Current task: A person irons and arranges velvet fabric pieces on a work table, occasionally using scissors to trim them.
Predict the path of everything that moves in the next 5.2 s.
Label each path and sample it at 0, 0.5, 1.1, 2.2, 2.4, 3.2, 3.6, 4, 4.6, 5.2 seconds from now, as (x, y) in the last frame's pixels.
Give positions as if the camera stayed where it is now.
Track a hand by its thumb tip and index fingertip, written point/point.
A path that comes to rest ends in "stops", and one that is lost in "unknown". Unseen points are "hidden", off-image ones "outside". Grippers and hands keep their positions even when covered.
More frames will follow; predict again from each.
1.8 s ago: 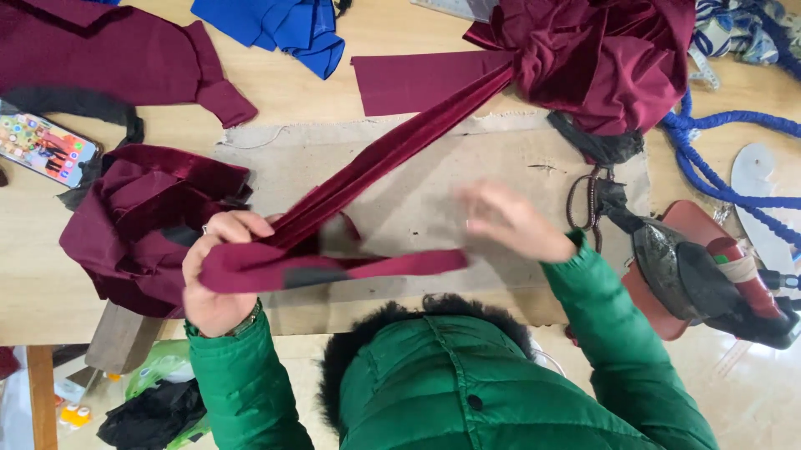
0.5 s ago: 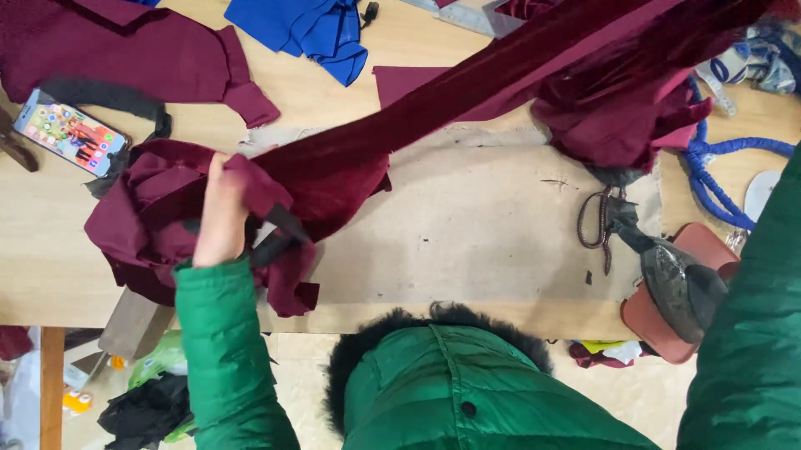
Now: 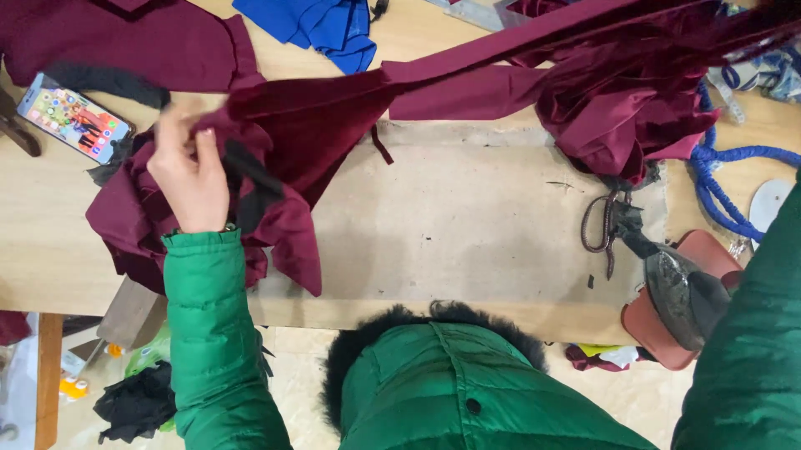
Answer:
large tailor's scissors: (603, 215) (603, 215) (609, 225) (669, 242) (720, 243) (717, 180) (570, 161) (573, 167) (485, 254) (423, 270)
large burgundy velvet cloth: hidden (621, 90) (614, 116) stops
burgundy garment panel with curved black interfacing: (269, 175) (234, 180) (312, 185) (311, 170) (313, 171) (314, 176) (304, 186) (304, 186) (304, 186) (296, 194)
black fabric scrap: (628, 225) (628, 225) (621, 222) (600, 266) (630, 252) (614, 204) (486, 222) (354, 114) (272, 80) (272, 80)
left hand: (204, 132)/(199, 106) (152, 173)/(164, 141) (282, 262)/(280, 260) (336, 230)/(333, 228) (333, 230)/(331, 229) (392, 239)/(390, 220) (487, 226)/(490, 190) (330, 116)/(334, 105) (375, 213)/(369, 195) (377, 237)/(373, 233)

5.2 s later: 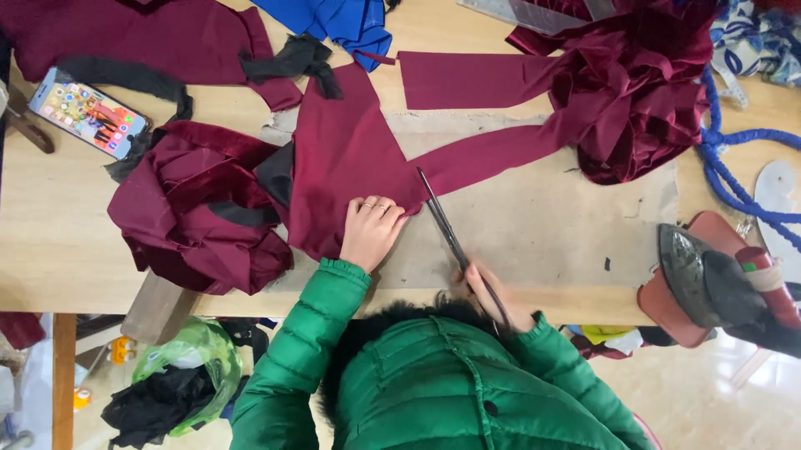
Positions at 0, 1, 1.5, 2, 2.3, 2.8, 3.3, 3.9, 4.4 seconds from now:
large tailor's scissors: (456, 247) (493, 236) (510, 227) stops
large burgundy velvet cloth: (626, 100) (626, 100) (630, 94) (608, 92) (590, 91) (648, 80) (636, 88) (574, 107) (495, 97)
burgundy garment panel with curved black interfacing: (338, 169) (319, 148) (358, 145) stops
left hand: (408, 217)/(402, 214) (367, 172)/(358, 155) (448, 139)/(444, 140) (372, 47)/(362, 59) (461, 110)/(453, 99) (487, 170)/(481, 146) (511, 153)/(516, 135) (379, 141)/(369, 112) (491, 159)/(476, 94)
right hand: (470, 264)/(453, 279) (502, 262)/(502, 230) (602, 140)/(610, 115) outside (597, 8)/outside outside (597, 105)/(586, 84) (524, 196)/(535, 158) (582, 151)/(586, 147)

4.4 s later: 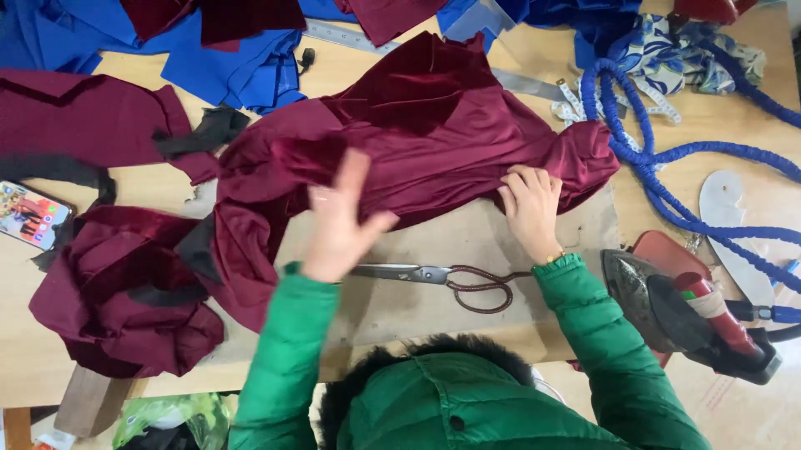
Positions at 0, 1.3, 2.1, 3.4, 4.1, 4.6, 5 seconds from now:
large tailor's scissors: (433, 275) (433, 275) (433, 275) (433, 275) (420, 276) (433, 258) (386, 75)
large burgundy velvet cloth: (419, 138) (404, 138) (371, 167) (517, 102) (520, 134) (514, 128) (531, 103)
left hand: (389, 218)/(359, 159) (394, 173)/(366, 161) (378, 330)/(372, 312) (279, 138)/(279, 130) (330, 212)/(329, 206) (326, 207)/(323, 204) (329, 210)/(325, 212)
right hand: (498, 189)/(502, 185) (468, 210)/(474, 165) (389, 191)/(352, 141) unknown

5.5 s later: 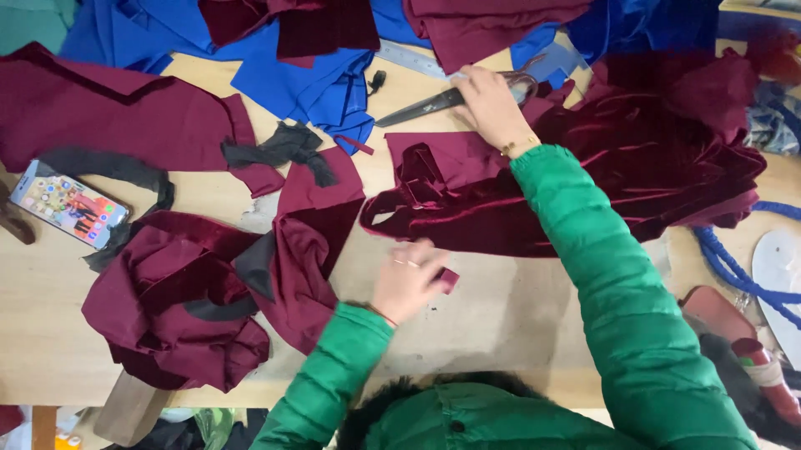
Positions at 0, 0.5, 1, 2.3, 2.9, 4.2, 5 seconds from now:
large tailor's scissors: (458, 95) (442, 123) stops
large burgundy velvet cloth: (613, 156) (593, 171) (603, 189) (604, 190) (576, 239) (575, 245) (574, 261)
small burgundy and black fabric offcut: (444, 280) (354, 143) (347, 138) stops
left hand: (441, 279)/(441, 254) (386, 199)/(364, 162) (350, 206)/(345, 209) (279, 168)/(268, 164) (332, 276)/(336, 272) (343, 266)/(333, 260) (343, 293)/(329, 286)
right hand: (452, 111)/(453, 82) (636, 250)/(635, 247) (667, 220)/(639, 217) unknown

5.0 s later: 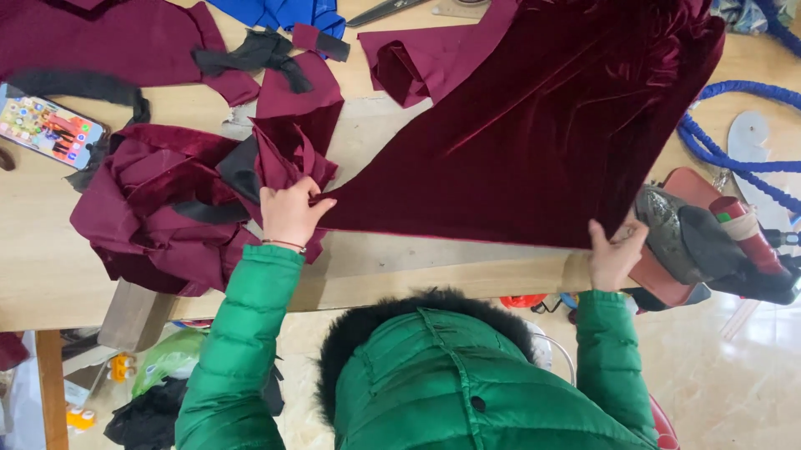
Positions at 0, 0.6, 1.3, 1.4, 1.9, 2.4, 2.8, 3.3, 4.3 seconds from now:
large burgundy velvet cloth: (551, 131) (572, 108) (538, 60) (533, 59) (522, 90) (493, 120) (547, 90) stops
burgundy garment panel with curved black interfacing: (278, 144) (278, 144) (278, 144) (278, 144) (278, 144) (266, 175) (260, 179) (125, 279) (494, 199)
left hand: (332, 202)/(316, 196) (407, 214)/(400, 201) (363, 202)/(336, 177) (360, 200)/(332, 174) (347, 196)/(322, 171) (264, 216)/(244, 209) (238, 196)/(233, 201) (98, 323)/(113, 312) (417, 158)/(416, 127)
right hand: (599, 220)/(629, 221) (520, 89)/(509, 62) (442, 10)/(433, 1) (424, 31)/(419, 10) (474, 199)/(480, 165) (481, 202)/(490, 171) (330, 235)/(313, 203) (298, 261)/(287, 222) (547, 153)/(553, 124)

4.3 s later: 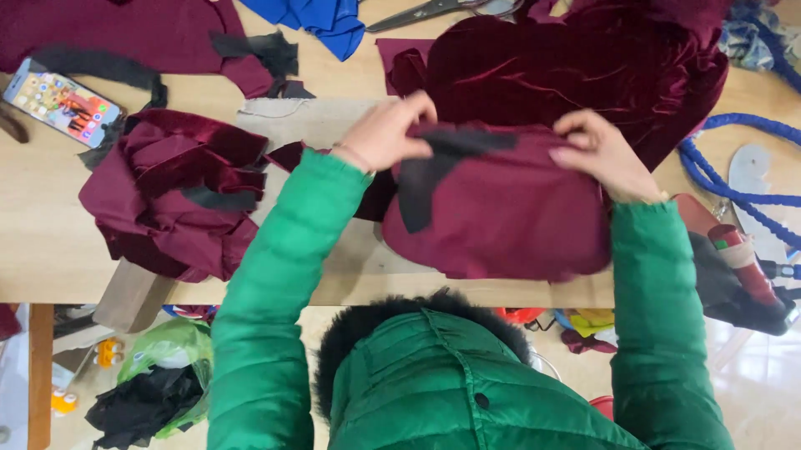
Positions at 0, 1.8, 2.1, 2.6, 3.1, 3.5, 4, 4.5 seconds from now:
burgundy garment panel with curved black interfacing: (501, 200) (530, 202) (584, 248) (598, 232) (583, 93) (469, 180) (456, 201) (454, 205)
left hand: (427, 155)/(429, 125) (414, 224)/(410, 217) (463, 247)/(478, 233) (475, 216)/(478, 227) unknown
right hand: (554, 161)/(562, 133) (719, 190)/(731, 206) (767, 229)/(777, 232) outside (780, 186)/(790, 163) (540, 268)/(540, 259) (537, 291)/(530, 283) (533, 288)/(533, 279)

